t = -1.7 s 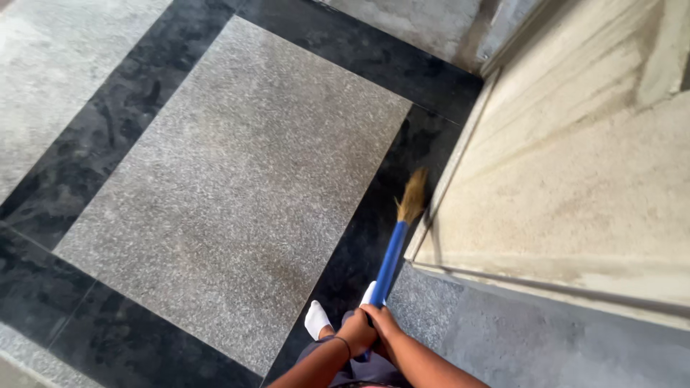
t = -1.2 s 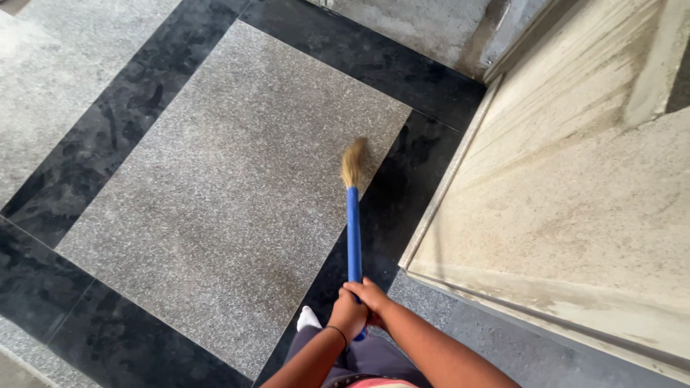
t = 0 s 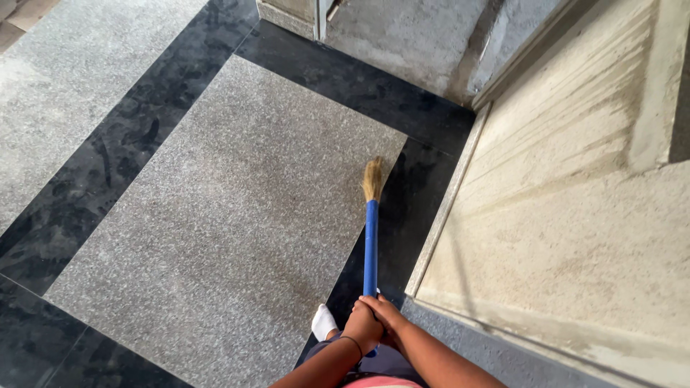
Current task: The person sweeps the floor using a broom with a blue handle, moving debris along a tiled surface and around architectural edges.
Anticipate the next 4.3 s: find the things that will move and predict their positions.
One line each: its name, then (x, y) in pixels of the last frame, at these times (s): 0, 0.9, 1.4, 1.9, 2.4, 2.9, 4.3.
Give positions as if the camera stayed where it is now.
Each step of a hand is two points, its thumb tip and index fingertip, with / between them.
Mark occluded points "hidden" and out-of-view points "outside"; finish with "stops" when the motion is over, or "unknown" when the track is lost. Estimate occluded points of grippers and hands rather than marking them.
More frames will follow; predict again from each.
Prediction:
grass broom with blue handle: (371, 248) (370, 228) (339, 203) (355, 232) (334, 208) (363, 195) (354, 146)
left hand: (380, 320)/(363, 311) (370, 284)/(357, 281) (337, 273)/(327, 265) (345, 287)/(334, 277) (335, 261)/(322, 256) (349, 249)/(338, 244) (344, 183)/(336, 178)
right hand: (361, 295)/(360, 297) (355, 266)/(350, 276) (324, 252)/(320, 259) (331, 260)/(322, 268) (321, 240)/(318, 248) (342, 225)/(337, 231) (336, 183)/(334, 191)

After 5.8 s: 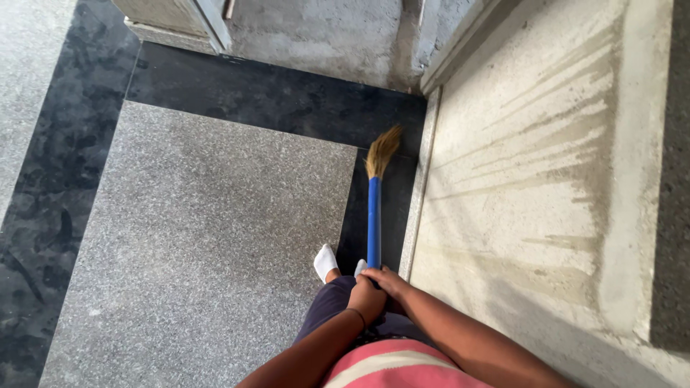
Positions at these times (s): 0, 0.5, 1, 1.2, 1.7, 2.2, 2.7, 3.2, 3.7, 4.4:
grass broom with blue handle: (374, 213) (359, 184) (393, 161) (388, 168) (351, 153) (415, 151) (332, 150) (365, 124) (331, 135) (368, 76)
left hand: (384, 288)/(368, 285) (378, 262)/(361, 256) (380, 235)/(369, 228) (383, 234)/(370, 226) (385, 223)/(363, 218) (413, 217)/(398, 214) (366, 219)/(345, 218) (373, 204)/(344, 197) (367, 190)/(353, 193) (394, 128)/(376, 133)
right hand: (365, 269)/(362, 272) (355, 244)/(352, 248) (372, 210)/(372, 217) (369, 214)/(365, 225) (358, 212)/(360, 213) (395, 199)/(396, 206) (335, 210)/(339, 211) (352, 184)/(356, 187) (338, 188)/(338, 194) (368, 117)/(371, 128)

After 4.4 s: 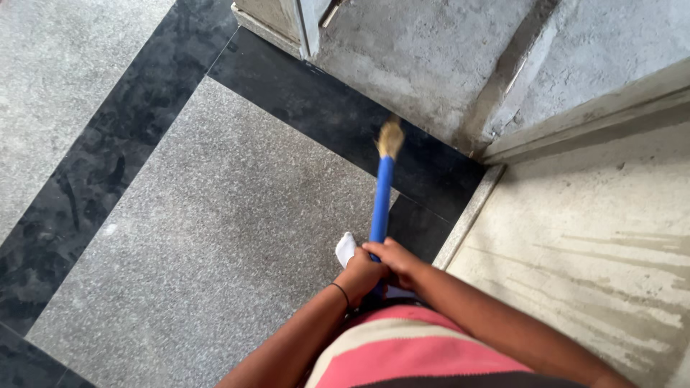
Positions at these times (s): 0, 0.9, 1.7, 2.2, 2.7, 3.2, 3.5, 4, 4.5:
grass broom with blue handle: (382, 199) (340, 165) (370, 133) (372, 101) (396, 80) (370, 79) (339, 34) outside (357, 29)
left hand: (390, 268)/(372, 257) (377, 236)/(357, 234) (412, 190)/(392, 196) (421, 156)/(400, 160) (440, 125)/(428, 129) (419, 105)/(409, 106) (393, 59)/(376, 70) (395, 24)/(380, 34) (388, 44)/(389, 52)
right hand: (368, 244)/(369, 251) (350, 227)/(346, 222) (384, 185)/(380, 188) (396, 150)/(391, 149) (413, 123)/(411, 133) (396, 107)/(400, 114) (370, 57)/(370, 65) (381, 6)/(380, 29) (386, 39)/(390, 55)

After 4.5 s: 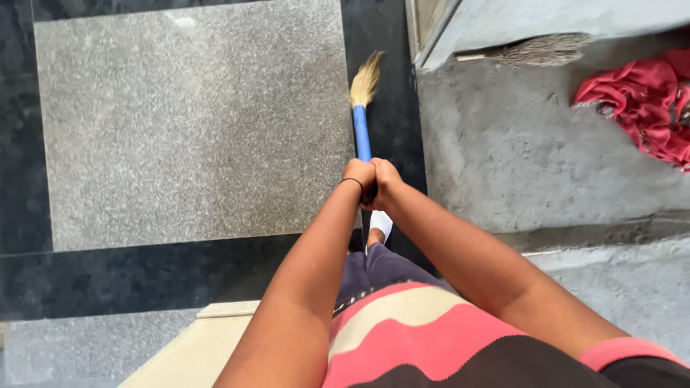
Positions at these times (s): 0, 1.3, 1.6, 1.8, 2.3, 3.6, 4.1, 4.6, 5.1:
grass broom with blue handle: (361, 127) (379, 153) (336, 139) (333, 115) (386, 191) (358, 194) (329, 186) (352, 147) (385, 125)
left hand: (372, 166)/(369, 171) (375, 198)/(370, 195) (360, 187)/(349, 183) (353, 179)/(342, 173) (363, 224)/(361, 223) (330, 254)/(327, 244) (326, 244)/(324, 239) (344, 224)/(335, 206) (391, 187)/(383, 180)
right hand: (368, 162)/(358, 176) (369, 193)/(355, 196) (356, 183)/(357, 195) (349, 172)/(338, 179) (359, 219)/(353, 222) (323, 245)/(324, 241) (318, 242)/(315, 237) (344, 222)/(348, 211) (387, 182)/(387, 176)

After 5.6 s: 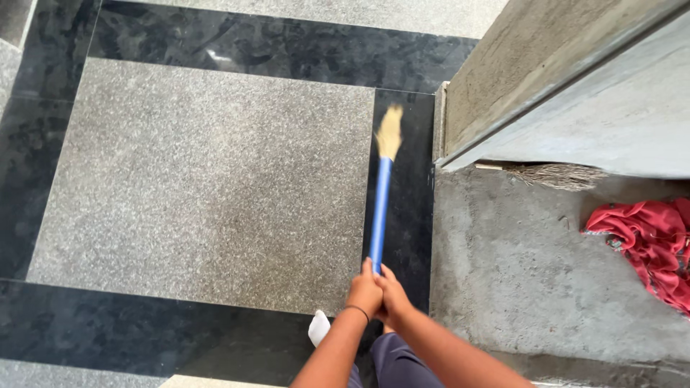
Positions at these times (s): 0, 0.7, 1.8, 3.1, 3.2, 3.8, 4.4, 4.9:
grass broom with blue handle: (381, 206) (367, 185) (355, 238) (269, 253) (267, 257) (275, 216) (265, 228) (266, 187)
left hand: (373, 276)/(366, 257) (394, 269)/(373, 247) (376, 257)/(371, 256) (307, 264)/(295, 264) (309, 273)/(297, 272) (302, 249)/(297, 242) (305, 252)/(301, 251) (293, 225)/(290, 214)
right hand: (375, 275)/(373, 264) (383, 255)/(376, 251) (361, 297)/(364, 288) (297, 297)/(298, 295) (294, 299)/(295, 300) (284, 275)/(286, 266) (298, 264)/(294, 268) (291, 234)/(285, 229)

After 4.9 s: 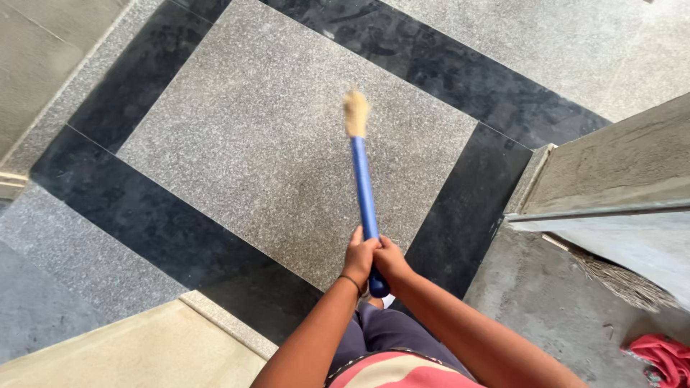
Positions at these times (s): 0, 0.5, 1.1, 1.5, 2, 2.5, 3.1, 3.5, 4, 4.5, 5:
grass broom with blue handle: (365, 195) (328, 211) (340, 155) (314, 165) (345, 142) (324, 128) (321, 123) (357, 77) (324, 73) (402, 56) (337, 53)
left hand: (377, 242)/(375, 229) (352, 243)/(351, 239) (340, 203)/(338, 187) (335, 202)/(333, 196) (348, 181)/(342, 172) (341, 153)/(350, 162) (353, 156)/(353, 161) (376, 109)/(375, 112) (361, 91)/(362, 99) (407, 89)/(402, 99) (368, 93)/(359, 94)
right hand: (369, 248)/(364, 240) (347, 250)/(342, 253) (337, 214)/(342, 198) (326, 206)/(322, 209) (342, 189)/(343, 179) (346, 161)/(345, 166) (346, 162)/(344, 171) (371, 104)/(369, 114) (355, 97)/(349, 103) (397, 92)/(388, 94) (363, 86)/(356, 99)

